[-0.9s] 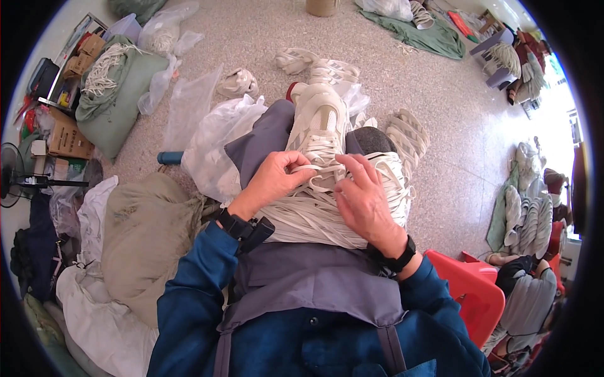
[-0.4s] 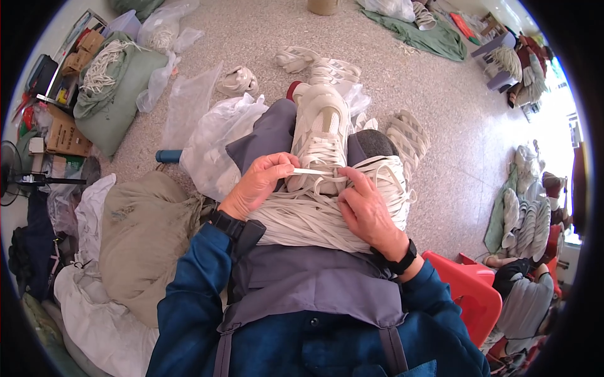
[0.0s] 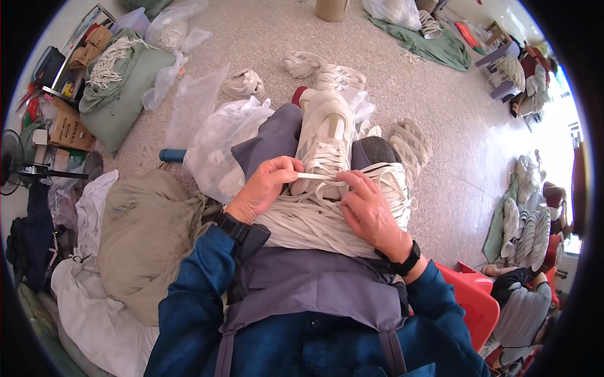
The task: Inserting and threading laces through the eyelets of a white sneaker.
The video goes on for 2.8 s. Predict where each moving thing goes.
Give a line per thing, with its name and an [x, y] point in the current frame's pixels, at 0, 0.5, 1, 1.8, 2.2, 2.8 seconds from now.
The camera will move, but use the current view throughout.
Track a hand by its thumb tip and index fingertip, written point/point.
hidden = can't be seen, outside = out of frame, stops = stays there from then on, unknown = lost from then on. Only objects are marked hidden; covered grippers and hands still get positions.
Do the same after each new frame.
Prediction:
white sneaker with laces: [325, 140] [325, 139] [326, 141] [325, 142] [314, 142] [293, 133]
white flat shoelace: [319, 176] [316, 172] [319, 173] [302, 162] [281, 151] [260, 134]
left hand: [296, 171]/[287, 177] [300, 169]/[300, 166] [301, 169]/[308, 164] [285, 169]/[283, 164] [265, 153]/[265, 150] [255, 146]/[256, 147]
right hand: [346, 206]/[348, 203] [340, 221]/[342, 221] [364, 224]/[368, 222] [354, 198]/[356, 190] [351, 225]/[356, 226] [336, 179]/[345, 164]

